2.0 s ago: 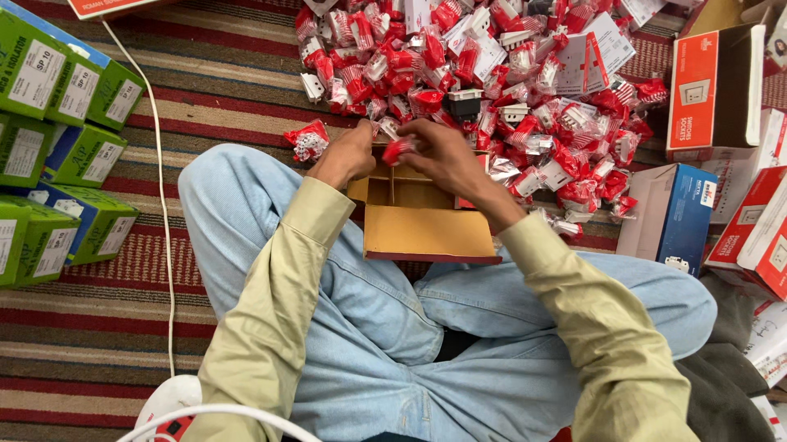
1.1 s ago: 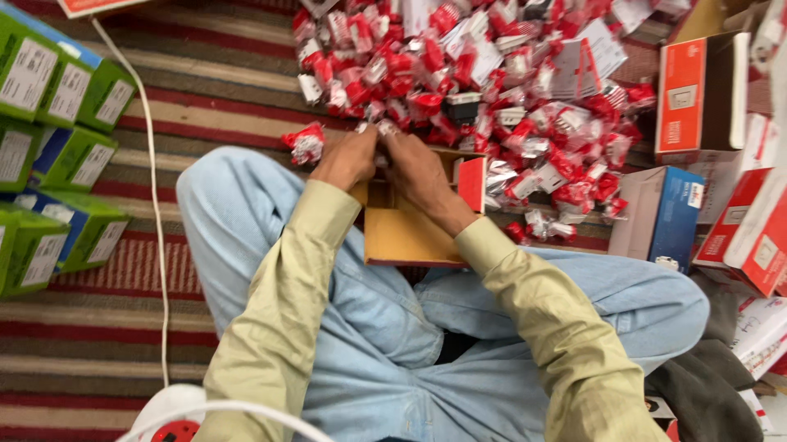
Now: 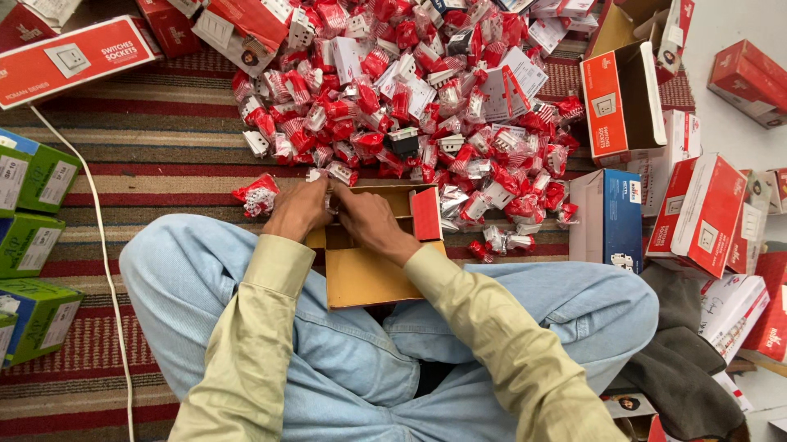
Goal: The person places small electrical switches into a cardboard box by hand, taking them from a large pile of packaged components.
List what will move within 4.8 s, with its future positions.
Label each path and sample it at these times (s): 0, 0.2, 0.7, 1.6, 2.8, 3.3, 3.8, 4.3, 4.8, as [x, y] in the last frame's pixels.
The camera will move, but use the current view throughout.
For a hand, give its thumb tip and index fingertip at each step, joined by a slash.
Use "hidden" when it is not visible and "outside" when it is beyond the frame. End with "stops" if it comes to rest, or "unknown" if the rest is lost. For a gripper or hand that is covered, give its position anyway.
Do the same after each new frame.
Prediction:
white switch in red and clear wrapper: hidden hidden hidden [445, 95] [361, 202] [360, 197] [338, 194] [339, 203] [342, 203]
right hand: [340, 216]/[334, 195] [353, 219]/[331, 194] [448, 46]/[442, 28] [435, 103]/[450, 91] [358, 216]/[360, 193] [358, 213]/[357, 184] [344, 206]/[326, 187] [343, 219]/[327, 199] [346, 221]/[328, 196]

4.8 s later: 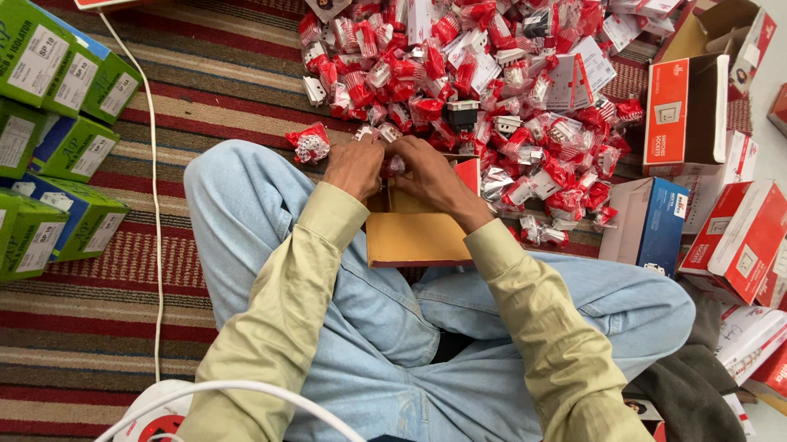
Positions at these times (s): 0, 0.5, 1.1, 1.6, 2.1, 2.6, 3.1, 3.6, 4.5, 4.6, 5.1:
white switch in red and clear wrapper: [393, 165] [388, 165] [382, 167] hidden hidden hidden [374, 171] [380, 167] [381, 171] stops
left hand: [369, 170]/[374, 154] [363, 158]/[370, 147] [361, 158]/[362, 140] [360, 155]/[360, 140] [361, 168]/[363, 159] [364, 172]/[346, 158] [372, 182]/[358, 165] [367, 175]/[358, 167] [382, 162]/[372, 156] [379, 156]/[375, 155] [381, 161]/[376, 162]
right hand: [397, 182]/[385, 154] [396, 182]/[381, 154] [384, 184]/[374, 154] [387, 171]/[377, 162] [382, 165]/[377, 158] [379, 163]/[379, 153] [380, 177]/[372, 157] [373, 170]/[380, 153] [411, 150]/[410, 134] [454, 115]/[457, 102] [505, 28]/outside

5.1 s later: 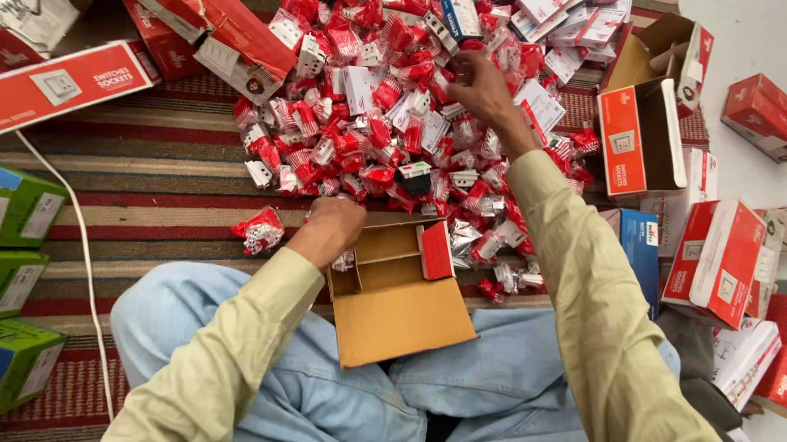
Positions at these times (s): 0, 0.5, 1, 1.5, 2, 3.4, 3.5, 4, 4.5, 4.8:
white switch in red and clear wrapper: hidden [454, 93] [414, 179] [407, 180] [453, 108] hidden hidden hidden hidden hidden
white switch in red and clear wrapper: hidden hidden hidden hidden hidden hidden hidden [448, 84] [394, 243] [379, 253]
left hand: [343, 234]/[338, 235] [394, 187]/[365, 203] [411, 174]/[412, 169] [408, 164]/[412, 167] [391, 186]/[389, 171] [342, 251]/[344, 235] [341, 250]/[342, 235] [353, 234]/[354, 241] [349, 255]/[351, 235] [361, 257]/[355, 234]
right hand: [447, 89]/[455, 54] [457, 82]/[460, 75] [425, 170]/[425, 167] [416, 181]/[415, 163] [457, 108]/[464, 86] [449, 106]/[454, 93] [458, 114]/[457, 93] [442, 85]/[445, 74] [405, 256]/[385, 239] [395, 250]/[369, 242]

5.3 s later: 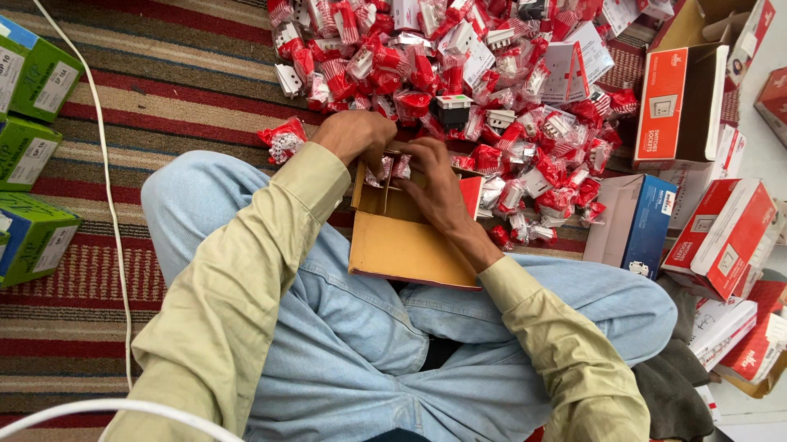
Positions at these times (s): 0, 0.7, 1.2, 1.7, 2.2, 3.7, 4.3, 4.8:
white switch in red and clear wrapper: [402, 167] [394, 175] stops
white switch in red and clear wrapper: hidden hidden hidden hidden hidden [454, 110] [473, 116] [469, 124]
left hand: [387, 185]/[373, 154] [394, 179]/[380, 161] [395, 173]/[386, 163] [394, 173]/[380, 166] [392, 179]/[375, 171] [398, 178]/[385, 164] stops
right hand: [397, 180]/[401, 149] [395, 181]/[401, 170] [479, 211]/[481, 194] [499, 73]/[496, 62] [492, 16]/[503, 1] [450, 125]/[461, 92] [479, 97]/[484, 110] [476, 97]/[481, 115]

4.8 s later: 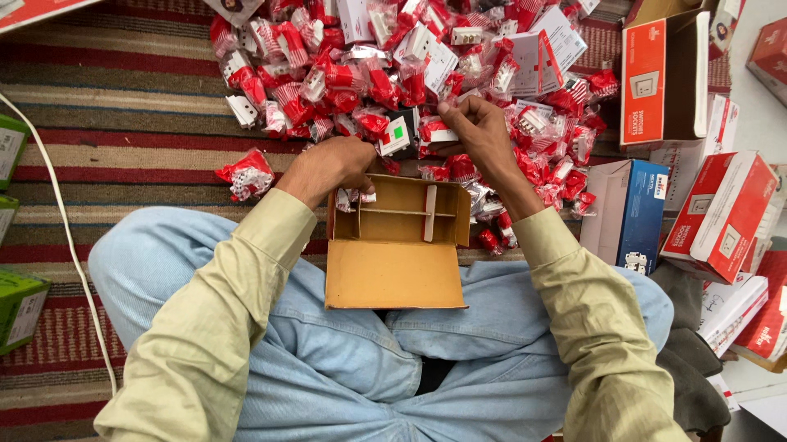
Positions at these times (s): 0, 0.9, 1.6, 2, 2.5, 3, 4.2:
white switch in red and clear wrapper: hidden outside [463, 85] [455, 110] [494, 50] hidden hidden
white switch in red and clear wrapper: hidden hidden hidden hidden hidden outside [443, 112]
left hand: [371, 195]/[362, 180] [371, 198]/[370, 167] [368, 193]/[366, 166] [373, 194]/[365, 178] [365, 197]/[364, 169] [367, 198]/[371, 164] [373, 193]/[362, 178]
right hand: [442, 103]/[452, 121] outside [480, 77]/[477, 73] [462, 120]/[455, 94] [492, 57]/[500, 29] outside [446, 102]/[453, 104]

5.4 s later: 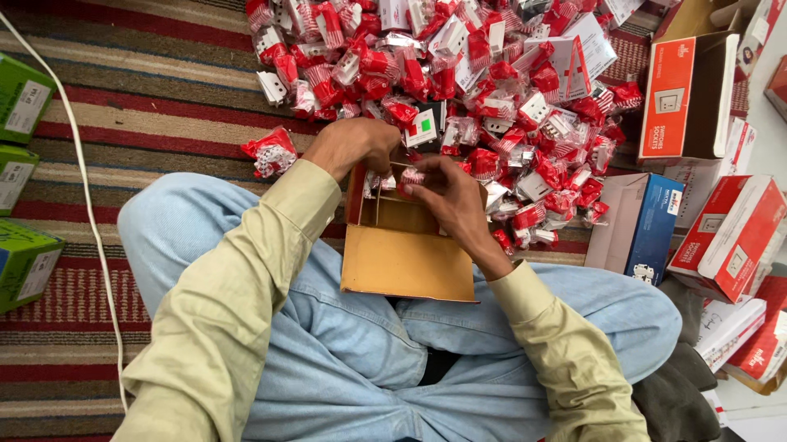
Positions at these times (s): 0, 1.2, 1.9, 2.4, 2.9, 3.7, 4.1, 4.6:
white switch in red and clear wrapper: [412, 179] [399, 186] stops
white switch in red and clear wrapper: hidden hidden [530, 13] [538, 58] hidden hidden hidden hidden
white switch in red and clear wrapper: hidden hidden hidden hidden outside [534, 65] [510, 83] [479, 127]
left hand: [390, 183]/[378, 164] [393, 190]/[378, 174] [395, 187]/[380, 173] [392, 195]/[382, 180] [392, 188]/[386, 169] [392, 189]/[381, 175] stops
right hand: [403, 192]/[415, 168] outside [539, 21]/outside [525, 80]/[542, 52] outside [537, 71]/[550, 67] [535, 73]/[523, 75] [491, 116]/[489, 114]

